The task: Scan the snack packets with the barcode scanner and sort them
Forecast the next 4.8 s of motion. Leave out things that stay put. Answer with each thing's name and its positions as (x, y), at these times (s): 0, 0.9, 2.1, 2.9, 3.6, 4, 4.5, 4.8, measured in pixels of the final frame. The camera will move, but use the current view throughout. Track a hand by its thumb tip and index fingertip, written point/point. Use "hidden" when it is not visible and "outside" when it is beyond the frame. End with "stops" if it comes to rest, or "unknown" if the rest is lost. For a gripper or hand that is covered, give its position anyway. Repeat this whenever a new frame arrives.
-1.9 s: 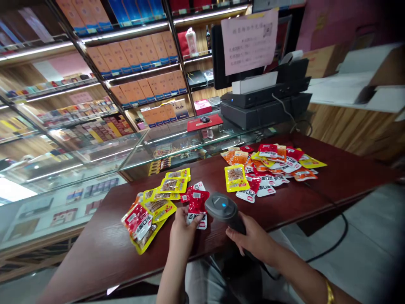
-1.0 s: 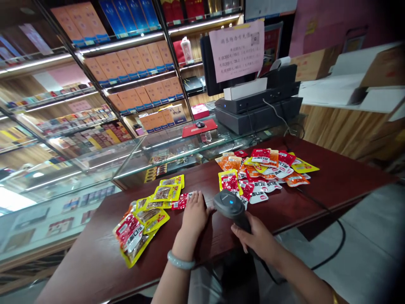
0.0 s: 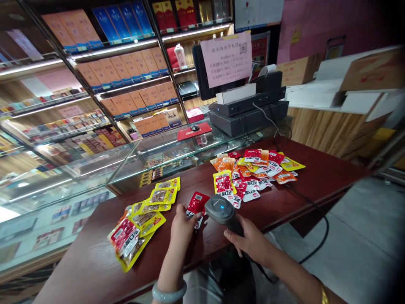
red and white snack packet: (197, 207) (206, 176) stops
small yellow snack packet: (162, 196) (159, 196) (193, 207) (196, 193) (214, 185) stops
small yellow snack packet: (168, 184) (168, 184) (168, 184) (168, 184) (179, 193) (186, 209) (196, 208) (196, 204)
left hand: (197, 212)/(188, 211) (186, 195)/(172, 188) (193, 218)/(190, 213) (201, 203)/(197, 197) (191, 201)/(185, 190) (186, 216)/(170, 212) (188, 213)/(182, 198) (195, 215)/(189, 212)
right hand: (221, 232)/(222, 226) (226, 227)/(232, 227) (224, 230)/(224, 222) (221, 227)/(224, 224) unknown

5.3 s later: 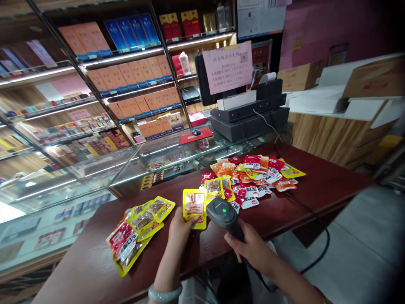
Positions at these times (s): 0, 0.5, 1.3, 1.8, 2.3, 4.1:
gray handheld barcode scanner: (223, 215) (230, 214) (218, 222) (220, 218) (225, 214) (218, 220)
small yellow snack packet: (194, 207) (217, 177) stops
small yellow snack packet: (160, 208) (160, 208) (181, 225) (189, 215) hidden (211, 195)
small yellow snack packet: (145, 223) (145, 223) (145, 223) (145, 223) (145, 223) (177, 213)
left hand: (196, 215)/(189, 213) (198, 195)/(187, 185) (181, 227)/(173, 222) (194, 216)/(186, 215) unknown
right hand: (222, 235)/(226, 233) (226, 233)/(232, 232) (219, 243)/(220, 239) (218, 240)/(220, 232) (223, 234)/(226, 228) (217, 240)/(216, 230)

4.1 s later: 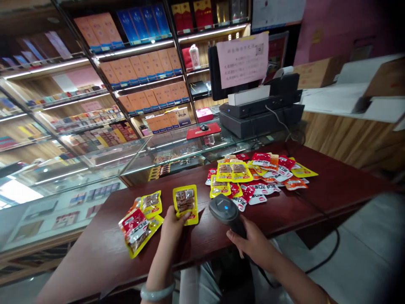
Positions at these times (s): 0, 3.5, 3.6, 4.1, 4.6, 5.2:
gray handheld barcode scanner: (226, 212) (220, 203) (220, 203) (231, 201) (239, 199) (220, 214)
small yellow snack packet: (151, 203) (193, 192) (193, 192) (212, 180) (218, 185) (219, 188)
red and white snack packet: (134, 225) (134, 225) (134, 225) (134, 225) (134, 225) (180, 207)
left hand: (188, 212)/(182, 210) (196, 195)/(188, 193) (196, 196)/(189, 193) (213, 178)/(209, 181) (216, 184)/(212, 175) (181, 215)/(178, 209)
right hand: (225, 231)/(224, 222) (218, 222)/(220, 219) (218, 221)/(221, 218) (229, 218)/(233, 216) (235, 215)/(241, 217) (218, 233)/(222, 229)

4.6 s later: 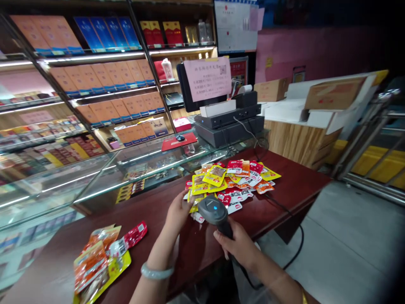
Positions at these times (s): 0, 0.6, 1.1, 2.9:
gray handheld barcode scanner: (215, 213) (197, 232) (201, 231) (187, 245)
red and white snack packet: (130, 239) (154, 231) (173, 226) (172, 194)
left hand: (193, 198)/(189, 189) (156, 241)/(152, 233) (169, 235)/(165, 233) (131, 270)/(122, 257)
right hand: (211, 232)/(218, 232) (195, 256)/(199, 250) (198, 256)/(203, 249) (184, 271)/(186, 262)

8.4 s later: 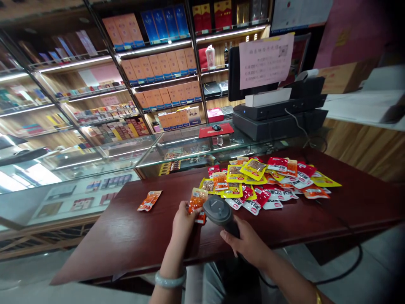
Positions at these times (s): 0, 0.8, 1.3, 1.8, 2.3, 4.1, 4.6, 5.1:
gray handheld barcode scanner: (220, 212) (223, 214) (230, 209) (234, 210) (235, 214) (217, 165) (212, 170) (207, 175)
small yellow snack packet: (207, 185) (207, 185) (207, 185) (207, 185) (207, 185) (209, 184) (191, 178) hidden
orange snack packet: (197, 202) (221, 185) stops
orange snack packet: (149, 201) (153, 198) (202, 197) (212, 198) (211, 205) (152, 201) stops
left hand: (198, 207)/(192, 205) (153, 203)/(141, 201) (204, 203)/(198, 201) (216, 206)/(211, 203) (215, 209)/(208, 207) (204, 187)/(198, 189) (178, 176)/(179, 183) unknown
right hand: (219, 230)/(219, 226) (221, 232)/(223, 228) (228, 226)/(229, 223) (232, 228)/(230, 221) (233, 237)/(237, 231) (216, 176)/(222, 177) unknown

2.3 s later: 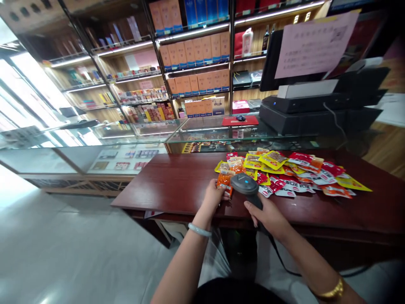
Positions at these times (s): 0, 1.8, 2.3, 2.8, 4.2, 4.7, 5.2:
gray handheld barcode scanner: (246, 187) (237, 148) (232, 151) (226, 154) (231, 154) (229, 155) (232, 151)
small yellow snack packet: (221, 167) (226, 163) (213, 152) hidden (201, 155) stops
orange snack packet: (240, 156) (240, 156) (240, 156) (240, 156) (234, 166) (220, 151) (209, 148)
orange snack packet: (225, 179) (177, 168) stops
left hand: (228, 185)/(222, 182) (220, 168)/(214, 169) (200, 154)/(199, 160) unknown
right hand: (242, 202)/(245, 201) (234, 156)/(239, 158) unknown

